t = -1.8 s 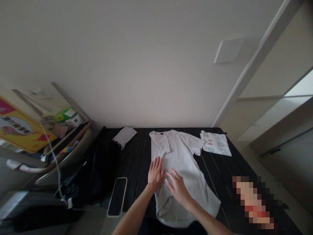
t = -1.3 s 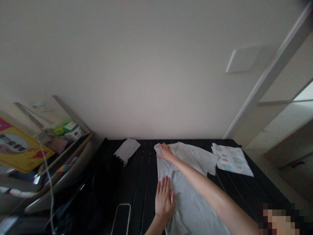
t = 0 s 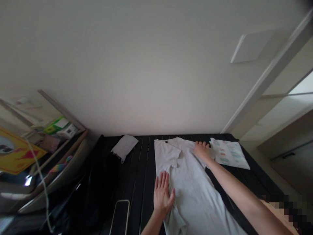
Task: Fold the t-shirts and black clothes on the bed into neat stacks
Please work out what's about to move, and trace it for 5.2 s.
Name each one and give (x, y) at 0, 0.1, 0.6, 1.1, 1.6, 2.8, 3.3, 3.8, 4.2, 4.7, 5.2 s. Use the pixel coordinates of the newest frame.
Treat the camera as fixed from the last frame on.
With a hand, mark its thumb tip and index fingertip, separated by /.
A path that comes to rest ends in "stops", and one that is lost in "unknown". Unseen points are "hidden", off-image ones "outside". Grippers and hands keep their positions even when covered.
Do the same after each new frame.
white t-shirt: (192, 184) (192, 186) (190, 198) (180, 198) (179, 195) (179, 205) (172, 185) (176, 191) (214, 169) (239, 158) (239, 158)
left hand: (174, 190)/(169, 174) (174, 191)/(169, 174) (169, 192)/(163, 175) (169, 191)/(165, 176) (173, 207)/(175, 190) (161, 198)/(165, 191) (174, 201)/(171, 185) (171, 198)/(170, 184) (218, 183)/(220, 168) (189, 182)/(186, 168) (127, 169)/(127, 164)
right hand: (196, 147)/(198, 144) (201, 151)/(202, 147) (172, 140)/(176, 141) (179, 187)/(177, 179) outside/(191, 230) (196, 194)/(190, 191) (179, 198)/(177, 183) (190, 196)/(182, 183) (233, 175)/(221, 164) (205, 177)/(207, 166) (198, 182)/(199, 170)

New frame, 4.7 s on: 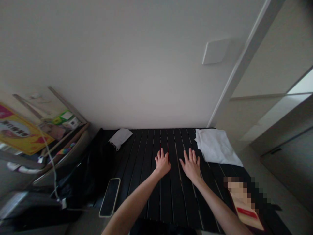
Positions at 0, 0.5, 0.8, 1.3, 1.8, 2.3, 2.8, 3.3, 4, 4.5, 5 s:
gray buttoned t-shirt: (120, 138) (120, 138) (120, 138) (151, 165) (161, 163) (155, 168) (162, 178) (154, 165) stops
left hand: (168, 164)/(168, 153) (119, 155)/(119, 151) (127, 151)/(129, 147) (158, 166)/(165, 158) (149, 172)/(152, 169) (148, 165)/(150, 161) (132, 171)/(133, 159) (121, 139)/(120, 132) (148, 165)/(146, 155) (143, 162)/(142, 154) (137, 154)/(137, 152)
right hand: (182, 160)/(185, 152) (176, 165)/(178, 155) (175, 165)/(178, 155) (160, 169)/(164, 156) (162, 154)/(164, 157) (156, 164)/(156, 161) (168, 161)/(169, 166) (171, 136)/(175, 131) (160, 169)/(161, 159) (174, 174)/(177, 162) (140, 210)/(132, 199)

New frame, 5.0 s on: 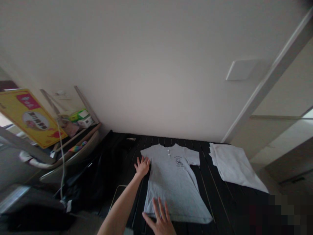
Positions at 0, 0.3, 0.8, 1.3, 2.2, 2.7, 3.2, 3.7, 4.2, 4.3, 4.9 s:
gray buttoned t-shirt: (172, 180) (173, 180) (182, 183) (182, 182) (175, 185) (175, 194) (175, 200) (170, 182) (179, 184) (188, 180) (233, 167)
left hand: (148, 160)/(148, 158) (149, 159)/(150, 158) (175, 161)/(172, 152) (173, 193)/(171, 179) unknown
right hand: (151, 226)/(144, 211) (151, 233)/(151, 203) (172, 231)/(172, 206) (193, 170)/(198, 165) (166, 170)/(165, 160) outside/(180, 218) (198, 227)/(184, 217) (175, 181)/(177, 170) (191, 189)/(184, 175) (201, 185)/(194, 172) (213, 177)/(216, 167)

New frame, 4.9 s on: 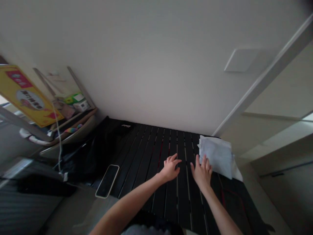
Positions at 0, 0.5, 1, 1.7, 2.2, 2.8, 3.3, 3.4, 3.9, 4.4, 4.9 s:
black Sunday Funday t-shirt: (124, 130) (124, 130) (124, 130) (124, 130) (125, 128) (127, 127) (142, 150) (146, 156) (153, 161) (142, 181) (154, 165)
left hand: (178, 170)/(182, 161) (107, 151)/(100, 142) (100, 149)/(100, 149) (119, 139)/(123, 137) (124, 136)/(129, 130) (128, 134)/(131, 130) (140, 140)/(146, 139) (142, 144)/(149, 140) (131, 148)/(140, 148) (129, 149)/(133, 147) (149, 161)/(150, 152)
right hand: (194, 164)/(198, 156) (176, 175)/(181, 165) (177, 175)/(180, 166) (172, 170)/(180, 164) (172, 170)/(180, 164) (172, 169)/(179, 163) (159, 171)/(166, 160) (149, 171)/(159, 158) (172, 162)/(171, 157) (178, 154)/(175, 157) (165, 168)/(166, 160)

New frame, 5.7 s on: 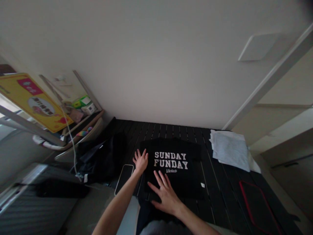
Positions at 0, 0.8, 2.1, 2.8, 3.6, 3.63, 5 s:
black Sunday Funday t-shirt: (171, 166) (177, 168) (169, 165) (169, 169) (169, 181) (169, 181) (223, 146)
left hand: (147, 155)/(145, 150) (168, 148)/(168, 140) (162, 160)/(159, 150) (165, 178)/(166, 167) (159, 203)/(165, 200) (160, 197)/(164, 195) (217, 172)/(218, 150)
right hand: (153, 204)/(149, 183) (161, 208)/(161, 186) (163, 159)/(162, 150) (181, 198)/(177, 185) (193, 208)/(178, 199) (193, 202)/(178, 192) unknown

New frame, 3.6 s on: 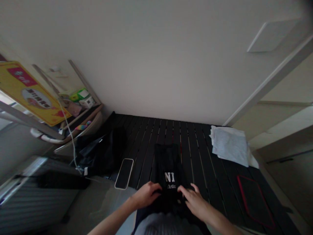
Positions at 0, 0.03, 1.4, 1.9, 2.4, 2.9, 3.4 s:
black Sunday Funday t-shirt: (169, 175) (169, 175) (224, 141) stops
plain black garment: (102, 150) (102, 150) (102, 150) (102, 150) (102, 150) (99, 155) (139, 149)
left hand: (159, 195)/(164, 193) (159, 190)/(164, 187) (217, 167)/(219, 145) (174, 166)/(174, 152) (108, 146)/(104, 139) (110, 141)/(112, 139) (157, 129)/(160, 125)
right hand: (192, 200)/(177, 192) (191, 194)/(177, 185) unknown

